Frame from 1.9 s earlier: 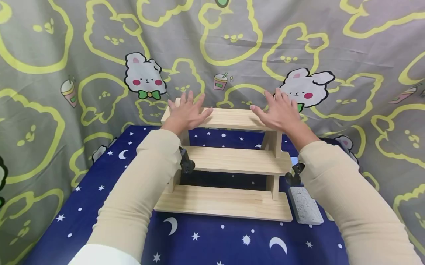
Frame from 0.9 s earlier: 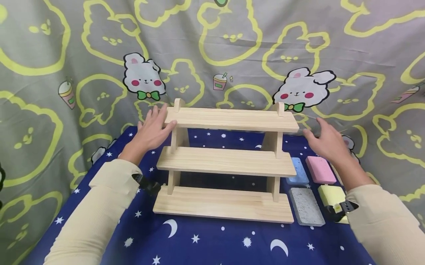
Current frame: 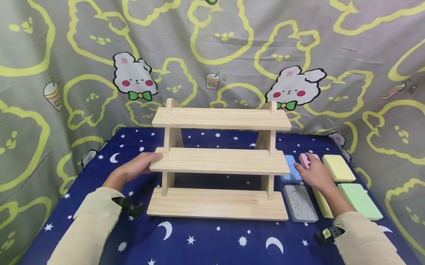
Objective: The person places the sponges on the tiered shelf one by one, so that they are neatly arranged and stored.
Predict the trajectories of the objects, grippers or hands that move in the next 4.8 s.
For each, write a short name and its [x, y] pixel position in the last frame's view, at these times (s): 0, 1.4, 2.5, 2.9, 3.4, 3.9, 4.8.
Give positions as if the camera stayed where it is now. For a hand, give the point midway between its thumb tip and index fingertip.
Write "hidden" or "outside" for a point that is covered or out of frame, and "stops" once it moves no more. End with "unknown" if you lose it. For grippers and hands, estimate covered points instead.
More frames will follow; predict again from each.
blue sponge: [290, 169] [289, 166] [298, 161] [310, 155] [320, 151] [330, 143] [314, 121]
right hand: [304, 158] [292, 175] [308, 166] [322, 160] [333, 154] [342, 145] [326, 120]

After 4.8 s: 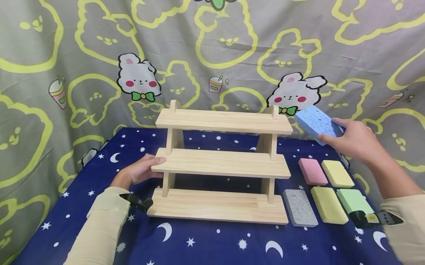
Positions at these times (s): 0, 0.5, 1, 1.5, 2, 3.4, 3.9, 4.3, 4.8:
blue sponge: [319, 124] [291, 120] [272, 121] [263, 120] [250, 118] [212, 116] [199, 115] [196, 114] [195, 114]
right hand: [328, 125] [299, 121] [281, 122] [271, 120] [257, 119] [218, 115] [205, 113] [202, 112] [201, 112]

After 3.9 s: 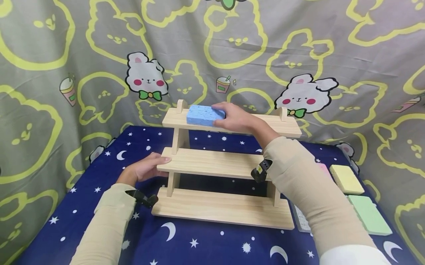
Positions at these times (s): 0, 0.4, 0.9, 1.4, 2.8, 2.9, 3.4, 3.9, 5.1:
right hand: [212, 114] [209, 113] [208, 113] [219, 112] [279, 124] [284, 125] [307, 131] [321, 143] [331, 175]

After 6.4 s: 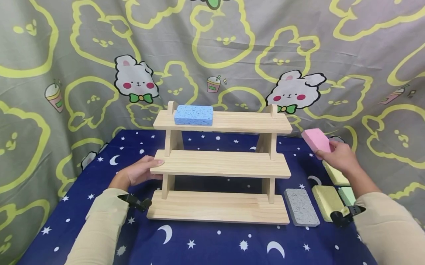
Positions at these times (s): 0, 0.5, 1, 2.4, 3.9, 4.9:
pink sponge: [317, 142] [304, 118] [268, 114] [248, 116] stops
right hand: [323, 149] [311, 119] [276, 115] [255, 115] [274, 115] [314, 130]

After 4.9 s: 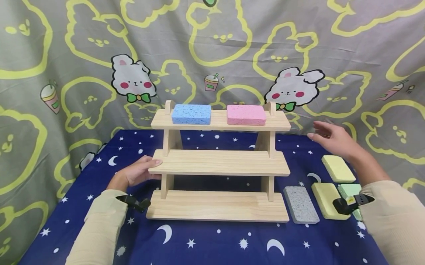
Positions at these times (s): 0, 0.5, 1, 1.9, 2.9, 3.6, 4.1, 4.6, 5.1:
yellow sponge: [338, 169] [338, 169] [338, 169] [338, 167] [338, 161] [323, 151] [314, 150] [296, 155] [254, 160]
right hand: [313, 127] [334, 141] [347, 156] [345, 176] [346, 169] [332, 156] [324, 157] [306, 163] [265, 167]

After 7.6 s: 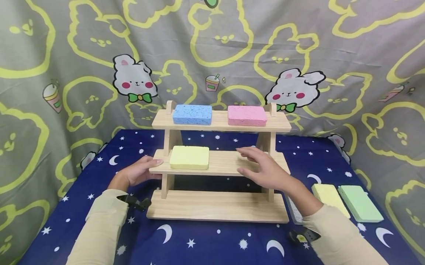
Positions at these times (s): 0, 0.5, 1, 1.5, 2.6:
right hand: [238, 161] [280, 162] [317, 166] [345, 175] [375, 204]

